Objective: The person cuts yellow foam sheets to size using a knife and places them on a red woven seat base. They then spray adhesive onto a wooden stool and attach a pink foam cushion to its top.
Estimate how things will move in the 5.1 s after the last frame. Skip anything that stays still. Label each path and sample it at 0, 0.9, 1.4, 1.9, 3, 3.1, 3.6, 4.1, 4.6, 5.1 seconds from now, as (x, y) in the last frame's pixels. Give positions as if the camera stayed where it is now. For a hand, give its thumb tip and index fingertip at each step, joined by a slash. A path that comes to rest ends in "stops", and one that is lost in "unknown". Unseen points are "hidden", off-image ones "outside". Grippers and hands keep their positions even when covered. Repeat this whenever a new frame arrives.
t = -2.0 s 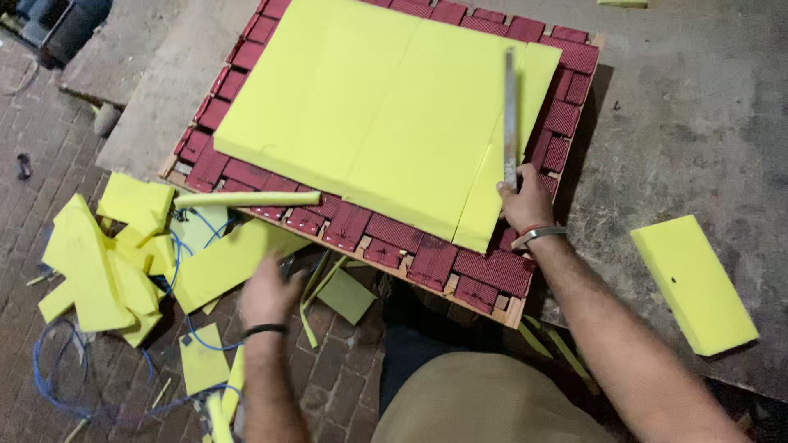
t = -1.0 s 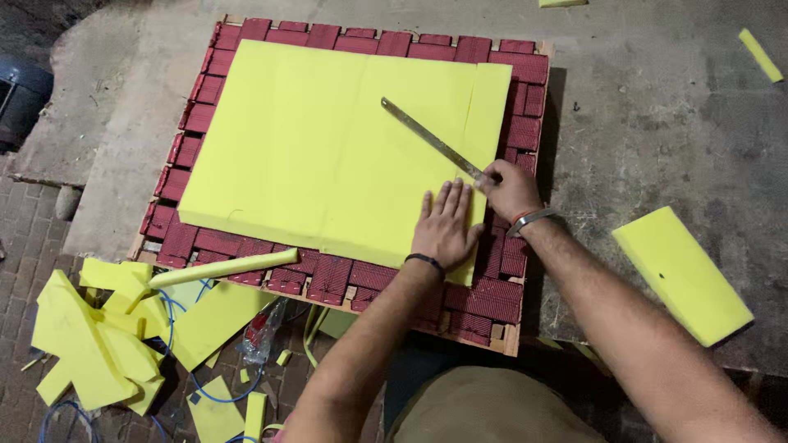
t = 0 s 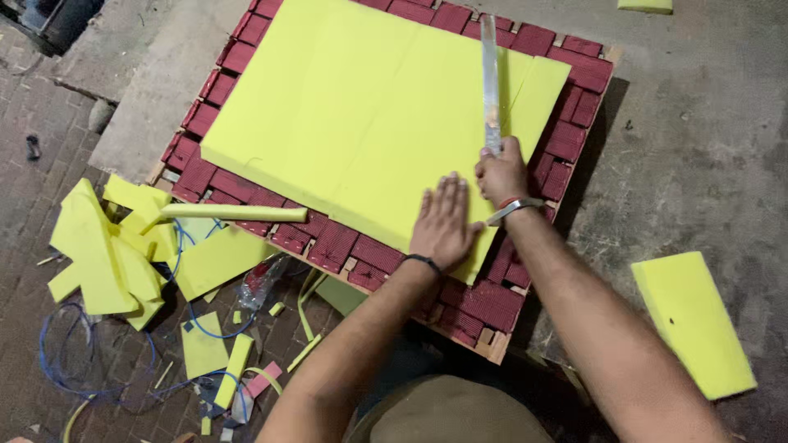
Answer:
long steel knife blade: (490, 84) (479, 98) (315, 96) (308, 36) (292, 57) (293, 40) (268, 127) (232, 207) (229, 247) outside
thick yellow foam strip: (234, 213) (269, 210) (197, 248) (203, 268) stops
long thin yellow foam strip: hidden hidden hidden hidden (308, 100) (308, 100) (308, 100) (278, 99) (230, 96) (379, 398)
left hand: (482, 220)/(462, 181) (300, 207)/(299, 180) (166, 223)/(144, 210) (225, 119)/(224, 103) (245, 123)/(252, 99) (246, 122)/(253, 100) (247, 122)/(255, 106) (246, 148)/(249, 147) (231, 145)/(235, 146) (291, 385)/(298, 370)
right hand: (481, 157)/(487, 147) (492, 164)/(489, 161) (326, 163)/(330, 161) (314, 90)/(315, 97) (280, 107)/(301, 93) (285, 102)/(305, 88) (253, 174)/(274, 155) (217, 240)/(239, 215) (217, 316)/(242, 292) outside

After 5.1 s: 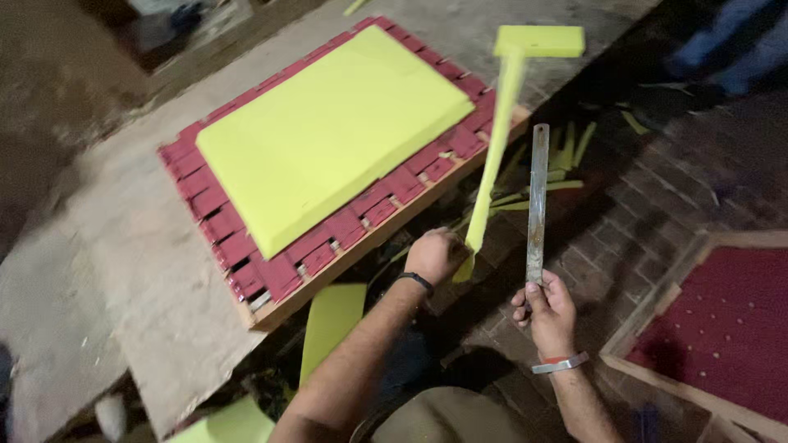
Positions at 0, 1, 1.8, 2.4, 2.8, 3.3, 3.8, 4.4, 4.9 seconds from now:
long steel knife blade: (538, 203) (570, 100) (369, 76) (317, 102) (315, 102) (322, 98) (384, 174) (302, 265) (290, 298)
red woven seat base with yellow foam pad: (335, 145) (326, 159) (277, 135) (268, 133) (264, 137) (257, 135) (282, 171) (288, 185) (288, 185)
long thin yellow foam strip: (495, 154) (654, 161) hidden hidden hidden hidden hidden hidden hidden
left hand: (467, 252)/(458, 250) (526, 157)/(519, 155) (397, 290)/(395, 293) (403, 208)/(366, 193) (408, 217)/(368, 200) (400, 218)/(358, 203) (359, 304)/(325, 320) (292, 336)/(295, 341) (279, 325)/(286, 333)
right hand: (530, 285)/(528, 274) (581, 152)/(577, 149) (418, 120)/(417, 118) (359, 97)/(357, 93) (359, 97)/(361, 94) (364, 91)/(366, 85) (435, 163)/(436, 169) (349, 217)/(355, 220) (326, 245)/(329, 241)

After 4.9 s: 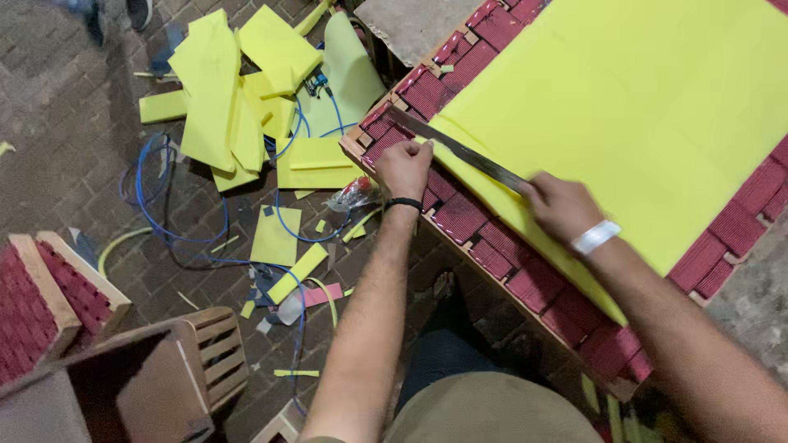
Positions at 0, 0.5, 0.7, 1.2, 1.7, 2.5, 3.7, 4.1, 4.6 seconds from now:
long steel knife blade: (459, 150) (498, 190) (462, 171) (543, 231) (591, 275) (624, 305) (617, 119) (530, 201) (511, 208)
red woven seat base with yellow foam pad: (616, 123) (616, 123) (616, 123) (616, 123) (616, 123) (616, 123) (571, 110) (558, 132) (585, 159)
thin yellow foam offcut: (453, 160) (449, 169) (444, 171) (420, 190) (389, 273) hidden hidden hidden hidden
left hand: (429, 141)/(421, 149) (414, 150)/(405, 156) (402, 159)/(398, 168) (369, 183)/(367, 192) (372, 250)/(360, 238) (502, 251)/(510, 244) (595, 334)/(590, 271) (471, 343)/(469, 283) (355, 280)/(332, 265)
right hand: (524, 188)/(530, 189) (550, 216)/(554, 216) (537, 210)/(543, 210) (597, 262)/(599, 258) (643, 299)/(637, 290) (684, 339)/(687, 336) (659, 195)/(661, 194) (592, 263)/(592, 240) (573, 278)/(562, 270)

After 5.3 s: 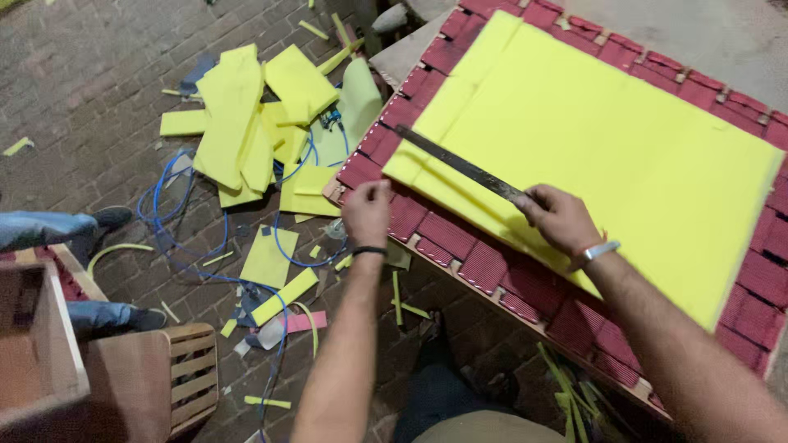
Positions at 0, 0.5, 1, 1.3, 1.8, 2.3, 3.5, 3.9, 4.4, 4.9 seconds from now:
long steel knife blade: (458, 164) (433, 181) (466, 201) (497, 219) (555, 257) (573, 279) (625, 257) (543, 226) (492, 187) outside
red woven seat base with yellow foam pad: (585, 178) (585, 178) (585, 178) (585, 178) (585, 178) (585, 178) (585, 178) (585, 178) (585, 178) (564, 182)
small yellow foam scrap: hidden (401, 181) (387, 195) (374, 226) hidden hidden hidden hidden hidden hidden
long yellow foam strip: hidden hidden (524, 248) (524, 248) (530, 261) (513, 264) (496, 253) (443, 258) (148, 160) hidden
left hand: (380, 183)/(373, 184) (398, 183)/(398, 189) (381, 196)/(381, 201) (372, 227)/(370, 233) (464, 228)/(472, 222) (516, 256)/(523, 249) (480, 249)/(484, 243) (363, 259)/(363, 248) (250, 244)/(200, 259) (468, 282)/(438, 285)
right hand: (519, 203)/(520, 207) (493, 204)/(500, 203) (515, 218)/(518, 215) (539, 234)/(540, 229) (609, 279)/(607, 272) (637, 311)/(638, 303) (685, 329)/(677, 330) (596, 290)/(587, 291) (532, 257)/(529, 252) (763, 367)/(771, 359)

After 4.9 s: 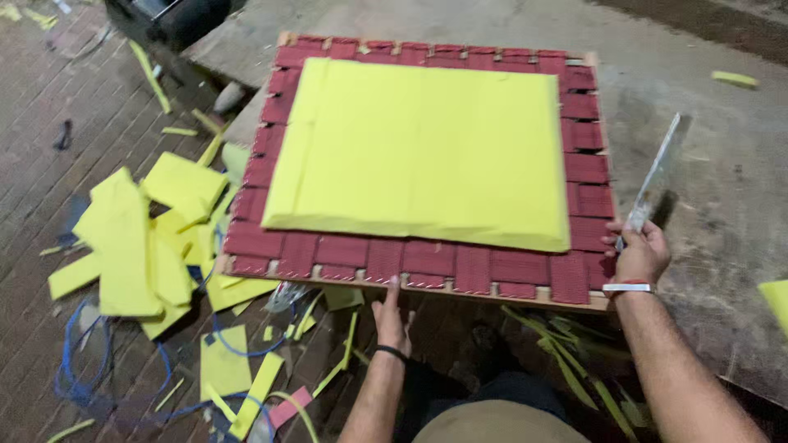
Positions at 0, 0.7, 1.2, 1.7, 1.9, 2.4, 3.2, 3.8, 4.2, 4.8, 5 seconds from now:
long steel knife blade: (653, 175) (615, 168) hidden hidden hidden hidden hidden hidden hidden hidden hidden
red woven seat base with yellow foam pad: (421, 160) (413, 143) (352, 286) (319, 437) outside outside outside outside stops
left hand: (391, 278)/(376, 296) (406, 254)/(401, 253) (305, 397)/(306, 378) outside outside outside outside outside outside outside outside
right hand: (624, 226)/(626, 217) (551, 193)/(569, 182) unknown

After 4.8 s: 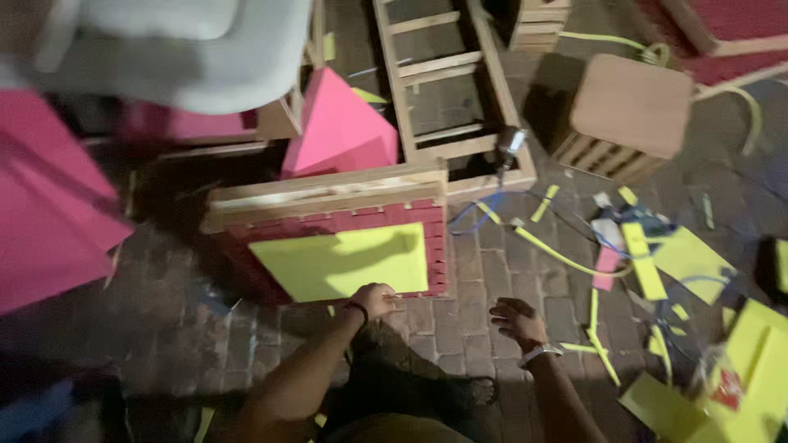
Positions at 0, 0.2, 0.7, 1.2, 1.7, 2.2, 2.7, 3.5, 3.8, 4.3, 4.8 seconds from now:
red woven seat base with yellow foam pad: (335, 252) (335, 252) (356, 237) (355, 254) (397, 266) (399, 258) (353, 263) (325, 199) (330, 190) (368, 209) (368, 209)
wooden seat frame with red webbing: (326, 188) (326, 188) (350, 194) (348, 222) (386, 235) (389, 231) (354, 233) (333, 166) (360, 159) (375, 170) (375, 170)
pink foam cushion: (339, 129) (339, 129) (339, 129) (348, 158) (363, 93) (354, 70) (336, 99) (336, 99) (336, 99) (347, 91) (395, 75)
left hand: (394, 303)/(392, 291) (353, 268)/(346, 254) (318, 192)/(307, 183) (336, 205)/(317, 194) (361, 134)/(346, 127) (355, 115)/(329, 93) (356, 226)/(344, 231) (323, 196)/(324, 172) (331, 174)/(330, 161) (353, 135)/(329, 134) (394, 52)/(380, 52)
right hand: (503, 305)/(498, 300) (458, 281)/(460, 274) (342, 214)/(350, 182) (339, 257)/(351, 218) (361, 253)/(355, 236) (356, 249)/(357, 226) (347, 271)/(357, 227) (324, 197)/(335, 158) (328, 194)/(336, 164) (399, 185)/(411, 179) (418, 252)/(424, 250)

